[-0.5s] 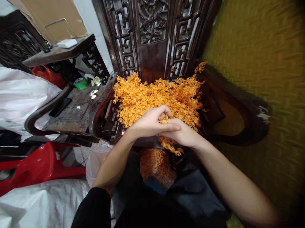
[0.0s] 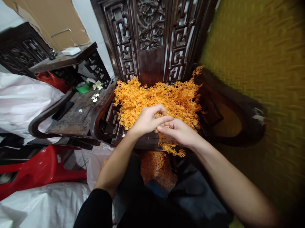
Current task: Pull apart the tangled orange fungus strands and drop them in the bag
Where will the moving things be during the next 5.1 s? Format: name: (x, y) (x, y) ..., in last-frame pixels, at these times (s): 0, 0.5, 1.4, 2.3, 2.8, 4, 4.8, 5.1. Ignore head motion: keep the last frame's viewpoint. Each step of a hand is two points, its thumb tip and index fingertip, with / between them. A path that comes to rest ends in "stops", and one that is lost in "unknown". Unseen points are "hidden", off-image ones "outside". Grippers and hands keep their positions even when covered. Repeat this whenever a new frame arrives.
orange branching sprig: (169, 144) (166, 151) (172, 142) (172, 118) (176, 136) (182, 134) (173, 133) (175, 122)
left hand: (172, 118)/(165, 118) (154, 96)/(145, 102) (138, 88)/(139, 97) (176, 118)/(171, 120) (170, 113)/(167, 121) (149, 104)/(149, 115) (164, 111)/(163, 116) (169, 119)/(170, 124)
right hand: (157, 127)/(157, 134) (158, 129)/(160, 141) (171, 117)/(169, 126) (179, 108)/(176, 107) (177, 108)/(175, 113) (207, 97)/(195, 115) (226, 120)/(176, 141) (173, 117)/(173, 111)

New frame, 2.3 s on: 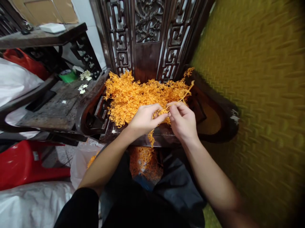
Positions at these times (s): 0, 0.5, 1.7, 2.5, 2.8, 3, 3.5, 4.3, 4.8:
orange branching sprig: (164, 114) (167, 132) (173, 131) (165, 129) (167, 118) (167, 124) (163, 132) (168, 145) (173, 141)
left hand: (168, 115)/(162, 116) (163, 109)/(159, 117) (143, 99)/(142, 110) (157, 107)/(156, 112) (162, 115)/(162, 120) (163, 118)/(161, 121) (122, 86)/(124, 96) (140, 92)/(138, 96) (163, 120)/(168, 118)
right hand: (172, 105)/(169, 103) (170, 104)/(167, 110) (199, 95)/(186, 112) (215, 118)/(167, 137) (166, 114)/(166, 108) (165, 111)/(166, 111) (171, 112)/(171, 116) (156, 121)/(161, 126) (159, 121)/(163, 124)

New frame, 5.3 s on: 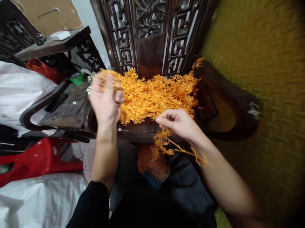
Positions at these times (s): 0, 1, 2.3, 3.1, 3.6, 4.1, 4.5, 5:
orange branching sprig: (172, 143) (168, 127) (170, 134) (186, 125) (181, 135) (175, 139) (173, 135) (180, 123)
handful of orange tufts: (109, 80) hidden hidden (152, 110) (96, 144) hidden hidden hidden
left hand: (117, 76)/(118, 81) (167, 114)/(159, 107) (166, 111)/(161, 116) (153, 100)/(159, 97) (97, 135)/(101, 140) (90, 142)/(91, 142) (168, 131)/(171, 124) (167, 109)/(168, 107)
right hand: (154, 120)/(158, 124) (166, 108)/(169, 96) (168, 100)/(176, 98) (189, 101)/(192, 94) (194, 119)/(197, 103) (189, 126)/(192, 106) (181, 114)/(189, 102) (170, 109)/(170, 103)

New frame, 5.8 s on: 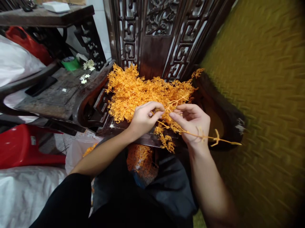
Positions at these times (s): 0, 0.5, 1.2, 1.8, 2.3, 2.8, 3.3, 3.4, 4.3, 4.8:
orange branching sprig: (176, 127) (166, 120) (164, 128) (175, 119) (183, 112) (174, 121) (153, 119) (153, 125) (160, 125) (175, 125)
left hand: (162, 113)/(164, 113) (171, 119)/(172, 107) (170, 117)/(168, 119) (171, 125)/(169, 125) (152, 103)/(151, 101) (169, 127)/(163, 122) (160, 110)/(160, 115) (162, 111)/(161, 117) (154, 112)/(149, 111) (156, 119)/(155, 114)
right hand: (168, 115)/(176, 108) (177, 112)/(176, 110) (169, 110)/(170, 111) (187, 101)/(187, 103) (196, 101)/(193, 103) (192, 104)/(185, 106) (155, 120)/(154, 118) (153, 121)/(153, 121) (157, 115)/(158, 121) (163, 111)/(163, 116)

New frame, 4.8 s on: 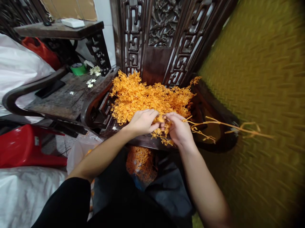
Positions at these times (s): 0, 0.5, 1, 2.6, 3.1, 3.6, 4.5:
orange branching sprig: (176, 127) (177, 122) (189, 123) hidden (190, 125) (186, 124) (176, 131)
left hand: (158, 121)/(157, 117) (157, 111)/(163, 106) (164, 121)/(161, 118) (170, 127)/(172, 133) (155, 107)/(157, 108) (163, 113)/(158, 103) (166, 122)/(153, 128)

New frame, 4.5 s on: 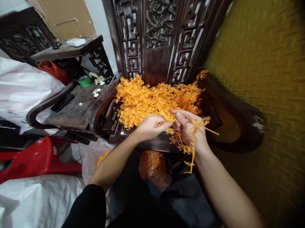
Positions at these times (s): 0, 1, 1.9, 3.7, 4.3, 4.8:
orange branching sprig: (186, 133) (201, 133) (198, 139) hidden (187, 149) hidden
handful of orange tufts: hidden (158, 119) (148, 116) (151, 121) (151, 116) (103, 145)
left hand: (174, 124)/(161, 132) (165, 112)/(165, 109) (154, 103)/(151, 112) (162, 112)/(169, 110) (162, 113)/(156, 120) (109, 144)/(109, 147)
right hand: (179, 111)/(175, 111) (191, 112)/(183, 111) (185, 123)/(181, 128) unknown

